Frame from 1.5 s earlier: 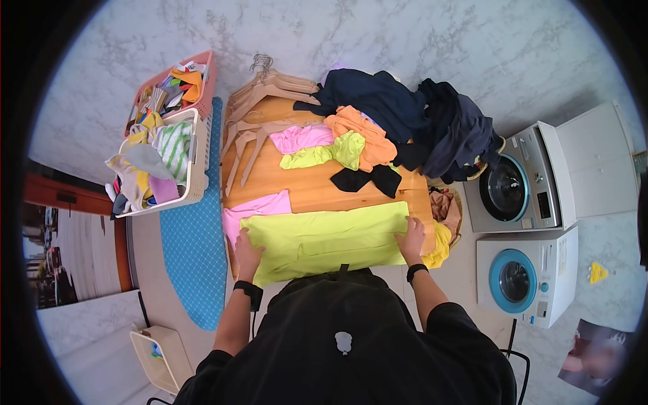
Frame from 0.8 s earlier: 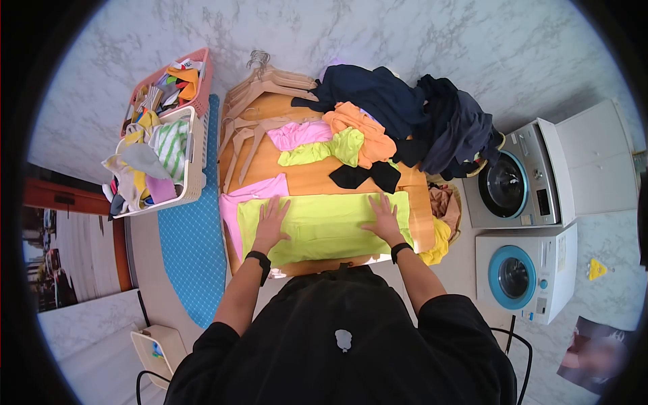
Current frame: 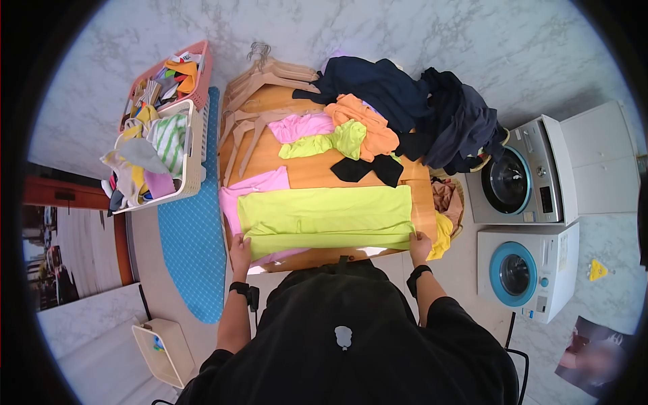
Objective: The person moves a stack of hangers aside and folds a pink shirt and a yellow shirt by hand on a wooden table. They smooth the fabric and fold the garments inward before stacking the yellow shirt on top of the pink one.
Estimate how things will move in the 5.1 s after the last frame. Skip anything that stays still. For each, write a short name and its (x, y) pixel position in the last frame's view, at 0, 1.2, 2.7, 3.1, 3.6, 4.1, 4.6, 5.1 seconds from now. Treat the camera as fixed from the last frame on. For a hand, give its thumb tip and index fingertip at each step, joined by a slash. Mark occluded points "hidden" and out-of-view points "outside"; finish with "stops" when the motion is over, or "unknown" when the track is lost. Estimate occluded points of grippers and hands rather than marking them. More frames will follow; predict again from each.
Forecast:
neon yellow printed T-shirt: (326, 220) (321, 222) (324, 225) (325, 222) (321, 223) (302, 220) (279, 229) (277, 230)
left hand: (248, 238)/(245, 235) (277, 260)/(280, 252) (254, 221)/(242, 214) (244, 205)/(237, 201) (301, 214)/(298, 205) (304, 204)/(307, 197) (247, 222)/(250, 216) (258, 205)/(256, 196)
right hand: (411, 234)/(414, 235) (305, 251)/(308, 243) (398, 229)/(410, 227) (397, 228)/(406, 229) (389, 223)/(396, 221) (289, 239)/(288, 230) (302, 238)/(302, 230) (286, 213)/(284, 189)

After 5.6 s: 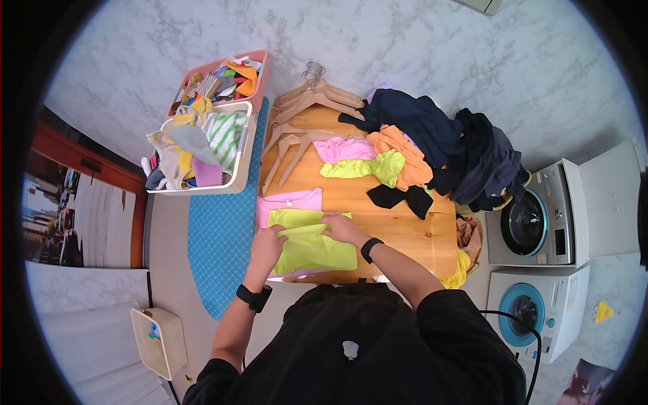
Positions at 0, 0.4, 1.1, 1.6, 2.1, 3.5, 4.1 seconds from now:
neon yellow printed T-shirt: (312, 243) (312, 240) (309, 242) (310, 240) (311, 242) (246, 194) (296, 231)
left hand: (285, 239)/(283, 228) (287, 243)/(275, 237) (272, 265)/(263, 263) (311, 270)/(306, 253) (328, 217)/(319, 208) (218, 187)/(222, 182) (294, 281)/(294, 270)
right hand: (322, 235)/(320, 224) (336, 231)/(340, 208) (346, 236)/(354, 236) (343, 226)/(349, 226) (334, 237)/(335, 228) (280, 160)/(273, 156) (337, 253)/(322, 250)

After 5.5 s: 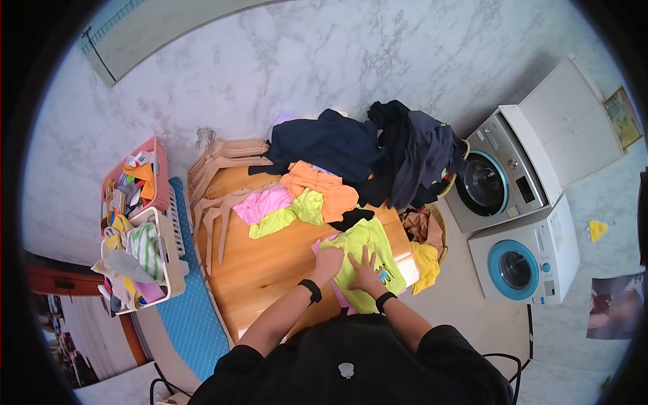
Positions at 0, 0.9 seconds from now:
neon yellow printed T-shirt: (369, 259) (378, 236)
folded pink printed T-shirt: (339, 289) (354, 261)
left hand: (339, 265)/(341, 249) (294, 214)/(286, 200)
right hand: (350, 288)/(348, 253) (363, 264)/(374, 218)

